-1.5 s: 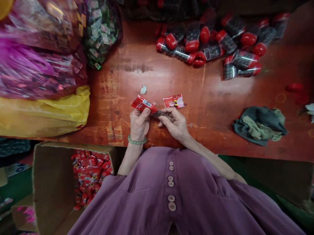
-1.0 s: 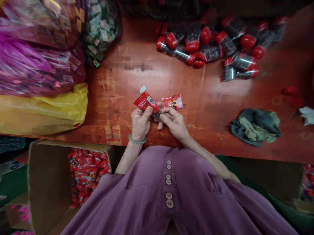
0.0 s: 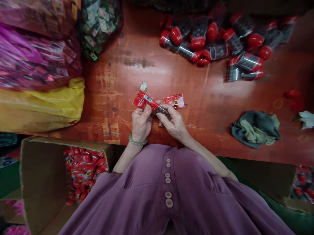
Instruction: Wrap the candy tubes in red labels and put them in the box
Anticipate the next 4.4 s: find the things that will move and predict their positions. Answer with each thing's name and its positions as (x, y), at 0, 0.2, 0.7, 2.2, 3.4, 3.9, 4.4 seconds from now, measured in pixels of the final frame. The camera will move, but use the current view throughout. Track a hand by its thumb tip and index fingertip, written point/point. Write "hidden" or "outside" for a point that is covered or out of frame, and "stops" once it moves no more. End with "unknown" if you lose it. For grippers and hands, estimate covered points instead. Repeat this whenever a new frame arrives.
clear candy tube with red cap: (160, 110) (160, 112) (160, 112) (159, 111) (156, 106) (156, 104) (154, 112)
red sleeve label: (145, 102) (145, 104) (147, 104) (146, 106) (145, 97) (151, 102) (152, 110)
left hand: (152, 105)/(154, 101) (157, 107)/(158, 104) (157, 109)/(161, 105) (159, 108)/(158, 107) (155, 102)/(156, 101) (161, 109)/(163, 110) (157, 113)/(165, 111)
right hand: (157, 114)/(155, 110) (156, 115)/(156, 111) (160, 114)/(158, 111) (156, 117)/(154, 111) (158, 112)/(156, 112) (160, 110)/(159, 111) (161, 120)/(163, 117)

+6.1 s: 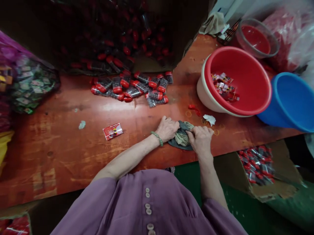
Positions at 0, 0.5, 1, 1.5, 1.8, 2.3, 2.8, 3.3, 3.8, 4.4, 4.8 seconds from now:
clear candy tube with red cap: (155, 95) (148, 100) (141, 104) (140, 104) (139, 111) (122, 130) (124, 136) (123, 138) (118, 136) (125, 144) (124, 144)
red sleeve label: (113, 131) (118, 129) (116, 127) (119, 128) (117, 129) (111, 138) (111, 141) (114, 144) (113, 144) (113, 138) (114, 143)
clear candy tube with red cap: (150, 101) (151, 99) (138, 115) (135, 115) stops
left hand: (180, 127)/(176, 128) (120, 133)/(119, 124) (115, 133)/(121, 132) (119, 130)/(120, 130) (114, 129)/(116, 131) (114, 139)/(112, 137) (115, 142)/(115, 139) (118, 145)/(118, 143) (116, 144)/(116, 145) (111, 138)/(113, 136) (111, 141)/(114, 145)
right hand: (188, 130)/(190, 134) (151, 89)/(161, 83) (136, 110)/(144, 96) (136, 112)/(135, 106) (135, 110)/(136, 98) (119, 134)/(122, 126) (122, 139)/(118, 137) (122, 138)/(118, 140) (114, 139)/(111, 139) (112, 141)/(114, 140) (110, 140)/(115, 143)

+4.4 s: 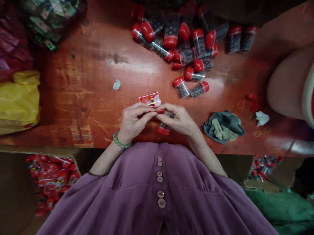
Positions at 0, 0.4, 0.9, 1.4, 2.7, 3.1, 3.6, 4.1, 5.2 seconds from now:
clear candy tube with red cap: (166, 123) (165, 122) (176, 106) (165, 112) (151, 103) (144, 104) (142, 101) (138, 106) hidden
red sleeve label: (153, 111) (152, 117) (152, 114) (147, 116) (144, 104) (128, 99) (126, 94) (132, 104) hidden
left hand: (157, 113)/(157, 110) (155, 117)/(155, 120) (157, 120)/(151, 117) (156, 122)/(153, 118) (145, 112)/(145, 99) (141, 100)/(143, 100) (137, 100)/(138, 99) (149, 110)/(150, 110) (80, 151)/(66, 139)
right hand: (156, 116)/(155, 114) (154, 115)/(156, 119) (176, 106)/(174, 99) (162, 116)/(160, 114) (161, 96)/(161, 98) (153, 104)/(150, 97) (149, 107)/(145, 100) (148, 113)/(149, 104) (157, 107)/(153, 100)

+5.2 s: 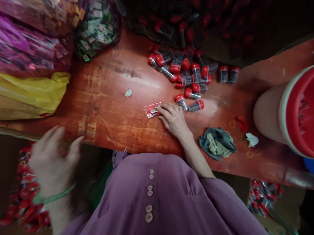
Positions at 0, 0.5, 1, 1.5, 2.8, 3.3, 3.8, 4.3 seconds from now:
clear candy tube with red cap: (181, 102) (181, 102) (181, 100) (181, 105) (173, 126) (169, 127) (165, 125) (162, 118)
left hand: (86, 142)/(79, 128) (154, 113)/(157, 113) (158, 116)/(154, 117) (157, 115)/(157, 116) (157, 126)/(160, 125) (157, 129)/(160, 128) (155, 126)/(160, 125) (151, 119)/(155, 115)
right hand: (159, 116)/(156, 110) (158, 115)/(155, 113) (178, 104)/(185, 95) (178, 108)/(180, 96) (172, 124)/(163, 118) (168, 125)/(160, 121) (162, 122)/(157, 116) (159, 119)/(156, 110)

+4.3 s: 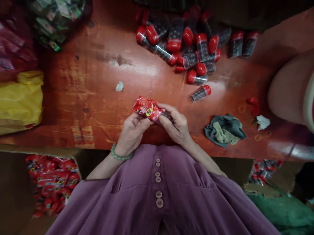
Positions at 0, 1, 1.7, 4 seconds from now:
clear candy tube with red cap: (163, 116) (152, 111) (148, 113) hidden
red sleeve label: (148, 109) (136, 102) (130, 103) hidden
red sleeve label: (159, 104) (159, 104) (159, 104) (152, 108)
left hand: (150, 120)/(154, 111) (148, 105)/(147, 107) (144, 106)/(147, 104) (97, 150)/(78, 139)
right hand: (160, 116)/(155, 105) (153, 119)/(152, 109) (149, 120)/(147, 110) (160, 115)/(155, 112)

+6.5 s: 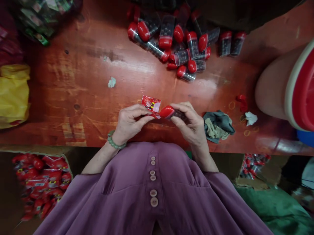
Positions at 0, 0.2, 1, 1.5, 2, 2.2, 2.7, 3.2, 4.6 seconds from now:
clear candy tube with red cap: (173, 114) (167, 115) (162, 118) (161, 112) (158, 106) (158, 106) (155, 108) (153, 105) hidden
red sleeve label: (153, 115) (151, 117) (149, 118) (148, 106) (145, 101) (143, 102) (137, 100) (136, 98) hidden
left hand: (154, 117)/(154, 116) (155, 119)/(155, 116) (158, 119)/(158, 120) (154, 110)/(155, 112) (156, 105)/(155, 107) (154, 104)/(154, 104) (149, 101)/(149, 101) (148, 102)/(150, 97) unknown
right hand: (171, 117)/(167, 106) (169, 119)/(161, 110) (161, 121)/(151, 116) (161, 112)/(155, 104) (158, 110)/(156, 100) (156, 109)/(153, 101) (155, 112)/(156, 104) (149, 109)/(152, 102) (155, 110)/(149, 108)

